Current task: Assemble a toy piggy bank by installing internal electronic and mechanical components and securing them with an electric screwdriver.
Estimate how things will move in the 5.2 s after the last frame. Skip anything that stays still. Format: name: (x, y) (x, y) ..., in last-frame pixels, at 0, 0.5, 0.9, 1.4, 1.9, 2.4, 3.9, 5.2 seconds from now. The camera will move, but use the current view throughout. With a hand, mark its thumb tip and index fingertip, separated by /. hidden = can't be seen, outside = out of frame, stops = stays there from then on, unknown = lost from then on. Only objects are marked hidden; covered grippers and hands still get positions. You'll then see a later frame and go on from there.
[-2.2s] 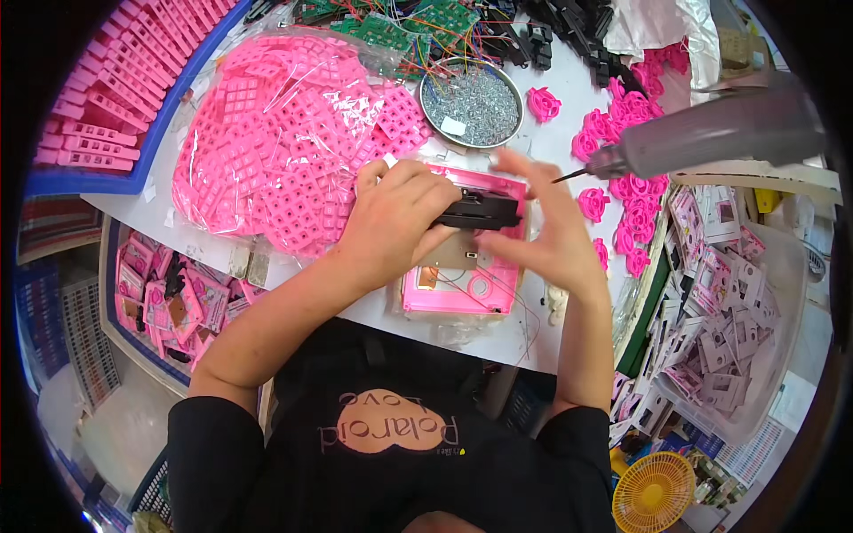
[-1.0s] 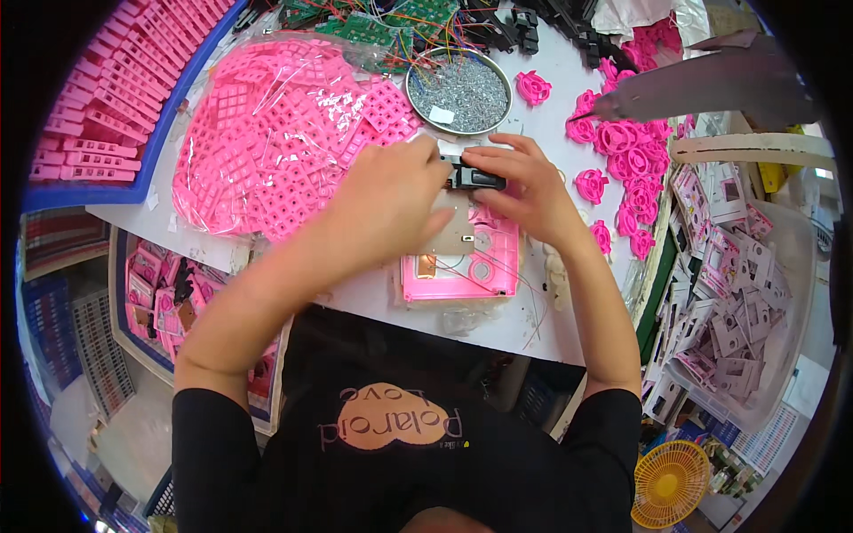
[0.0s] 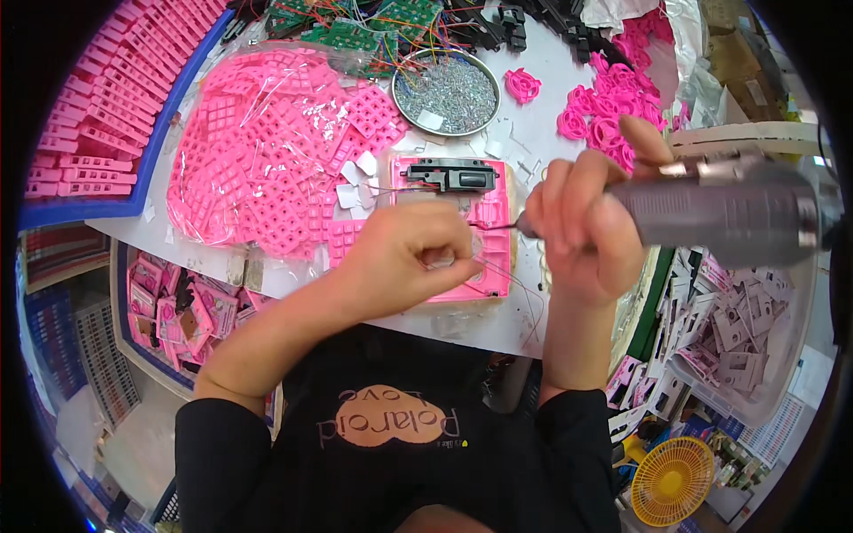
gray electric screwdriver: (686, 216) (668, 290) (649, 149) (594, 117) (679, 61) stops
black plastic roller mechanism: (452, 176) (452, 176) (473, 176) (477, 176) (200, 310) hidden hidden hidden
pink piggy bank panel: (460, 220) (460, 220) (460, 220) (460, 220) (211, 350) hidden hidden hidden
round pink knob: hidden hidden hidden (592, 182) (581, 185) (474, 239) (459, 239) hidden
left hand: (465, 271)/(461, 262) (462, 270)/(469, 259) (457, 196)/(463, 165) (461, 196)/(470, 162) (189, 337)/(195, 280) (456, 307)/(467, 256) unknown
right hand: (602, 211)/(609, 107) (578, 307)/(604, 224) (548, 123)/(568, 97) (495, 125)/(503, 107) (592, 179)/(595, 176) (483, 232)/(481, 225) (639, 248)/(643, 241) (473, 289)/(485, 207)

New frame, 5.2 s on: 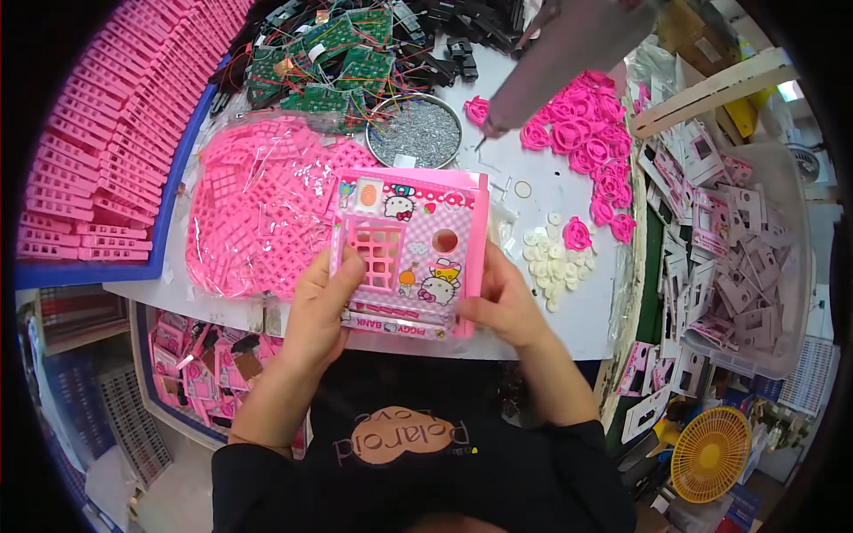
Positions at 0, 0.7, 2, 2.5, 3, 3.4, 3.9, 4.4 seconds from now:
pink piggy bank panel: (411, 247) (412, 249) (398, 256) (390, 257) (402, 249) (416, 260) (427, 260) (438, 258)
Hello Kitty printed card: (404, 256) (384, 262) (376, 272) (380, 270) (399, 258) (411, 270) hidden hidden
left hand: (348, 258)/(363, 237) (388, 296)/(309, 222) (390, 305)/(320, 233) (321, 239)/(339, 229) (329, 225)/(338, 248) (346, 262)/(347, 279) (364, 273)/(367, 244) (386, 322)/(399, 303)
right hand: (457, 301)/(457, 229) (431, 293)/(437, 233) (407, 326)/(409, 242) (422, 323)/(415, 248) (433, 325)/(427, 280) (439, 340)/(431, 296) (480, 286)/(471, 257) (469, 252)/(449, 209)

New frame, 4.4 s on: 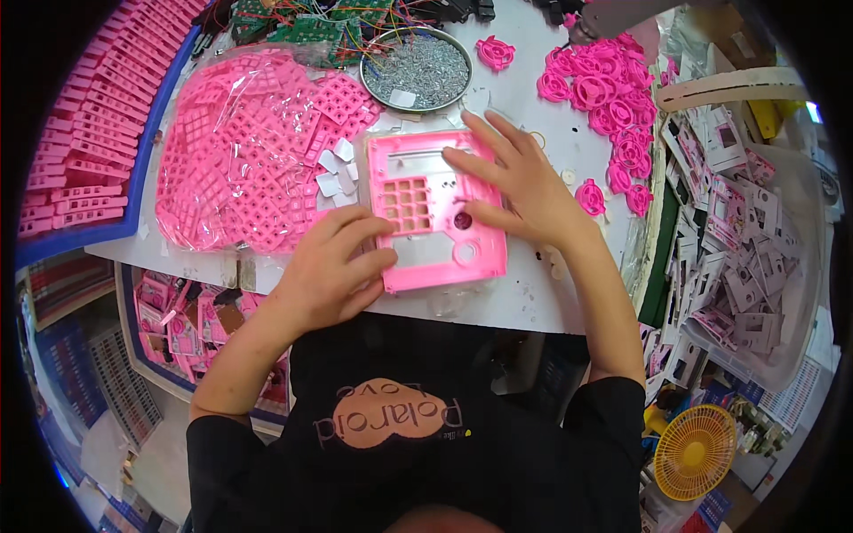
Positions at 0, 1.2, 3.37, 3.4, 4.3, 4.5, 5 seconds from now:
gray electric screwdriver: (613, 16) (613, 16) (662, 299) (662, 303) (596, 233) (568, 253) (680, 206)
small white plastic disc: hidden (516, 202) (456, 221) stops
left hand: (373, 279)/(389, 258) (414, 293)/(434, 241) (449, 279)/(448, 268) (449, 278)/(449, 268) (445, 269)/(450, 237) (446, 262)/(449, 241) (333, 234)/(329, 208)
right hand: (473, 206)/(454, 155) (523, 194)/(525, 188) (578, 322)/(600, 238) (574, 326)/(598, 244) (481, 221)/(501, 194) (462, 227)/(480, 210) (596, 201)/(602, 130)

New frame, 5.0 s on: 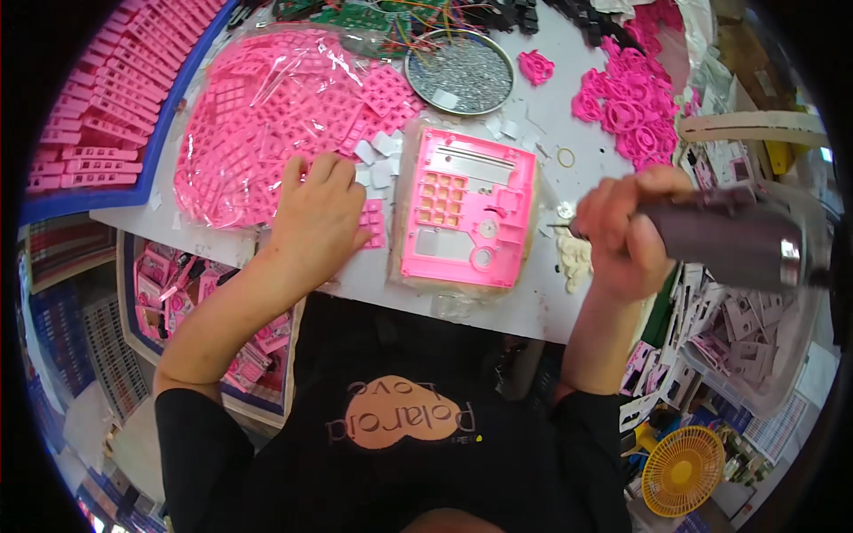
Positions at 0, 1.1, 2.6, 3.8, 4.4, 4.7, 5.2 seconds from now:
gray electric screwdriver: (700, 237) hidden outside stops
pink keypad button grid: (369, 224) (439, 210) (437, 199) stops
green and brown circuit board with wires: hidden hidden outside (394, 202) (370, 171) (379, 195) (391, 206)
left hand: (359, 227)/(360, 200) (359, 230)/(371, 203) outside (371, 214)/(388, 211) (343, 183)/(369, 176) (344, 199)/(391, 179) (358, 197)/(403, 184)
right hand: (634, 227)/(644, 162) (446, 199)/(450, 180) (452, 253)/(448, 213) (436, 274)/(436, 204) (466, 221)/(466, 191) (440, 207)/(425, 194) (450, 195)/(439, 191)

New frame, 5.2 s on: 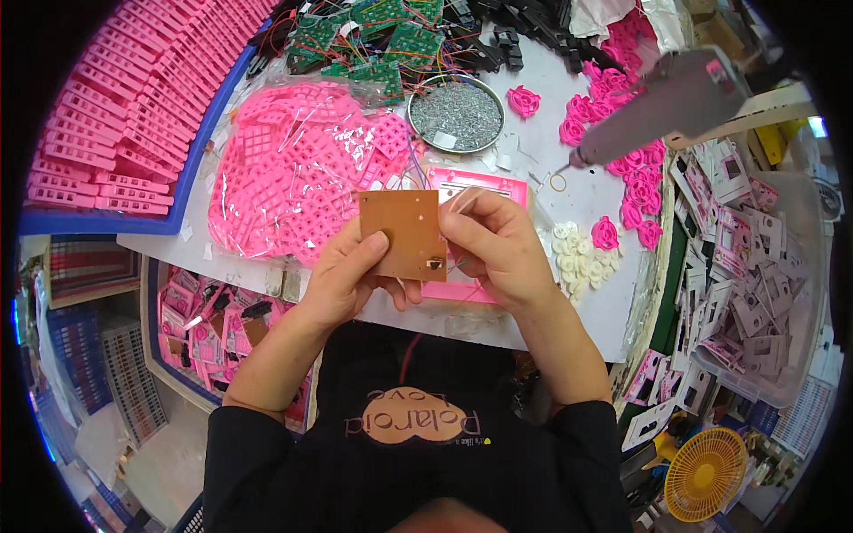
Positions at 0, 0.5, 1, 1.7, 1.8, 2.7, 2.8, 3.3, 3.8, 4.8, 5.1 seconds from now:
gray electric screwdriver: (660, 109) (660, 109) (660, 109) (660, 109) (660, 109) (660, 109) (660, 109) (660, 109) (675, 125) (620, 284) (624, 252)
green and brown circuit board with wires: (403, 236) (432, 276) (445, 313) (469, 236) (466, 230) (446, 225) (447, 227) (444, 230) (454, 232) stops
left hand: (374, 227)/(411, 216) (415, 280)/(432, 269) (427, 318)/(445, 307) (425, 327)/(433, 272) (431, 335)/(436, 272) (439, 316)/(444, 257) (439, 315)/(445, 255) (441, 122)/(444, 117) (460, 100)/(445, 99) (452, 291)/(453, 280) (445, 267)/(439, 258)
right hand: (450, 221)/(440, 219) (522, 346)/(515, 331) (463, 315)/(432, 280) (483, 225)/(472, 207) (479, 218)/(468, 200) (468, 244)/(471, 197) (459, 276)/(460, 227) (444, 280)/(459, 226) (663, 115)/(640, 71) (529, 317)/(548, 256) (530, 247)/(546, 204)

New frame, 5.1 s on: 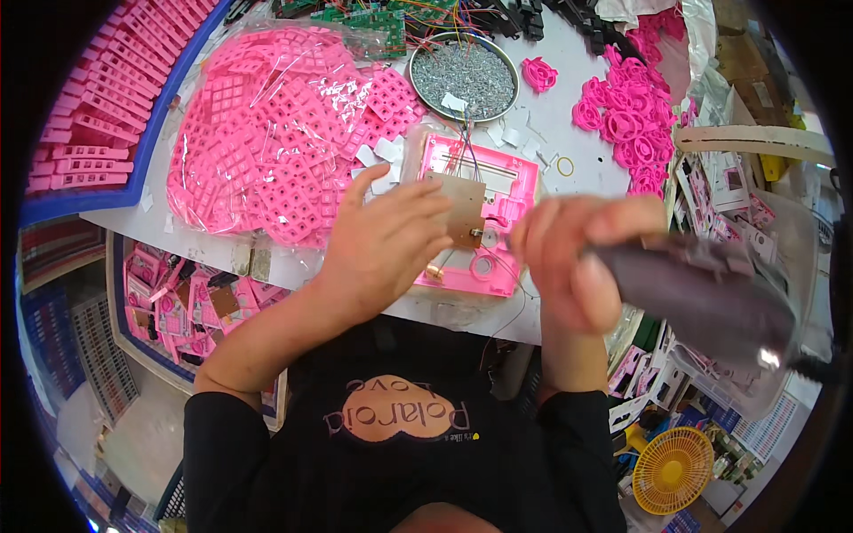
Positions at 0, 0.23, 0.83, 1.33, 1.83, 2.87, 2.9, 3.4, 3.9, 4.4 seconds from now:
gray electric screwdriver: (673, 290) (628, 202) (673, 257) (652, 288) (609, 249) (642, 290) (640, 292) (630, 210) (561, 172) (673, 92)
left hand: (439, 251)/(435, 242) (444, 258)/(431, 253) (442, 260)/(439, 250) (457, 251)/(458, 245) (433, 73)/(435, 73) (431, 257)/(433, 245) (433, 259)/(434, 247) (439, 266)/(430, 254) (436, 275)/(437, 263) (430, 251)/(428, 220)
right hand: (572, 266)/(596, 216) (525, 177)/(548, 158) (573, 251)/(586, 195) (565, 296)/(578, 239) (492, 242)/(512, 205) (518, 283)/(536, 231) (518, 286)/(536, 235) (490, 196)/(508, 159) (419, 171)/(448, 158) (451, 239)/(440, 213)

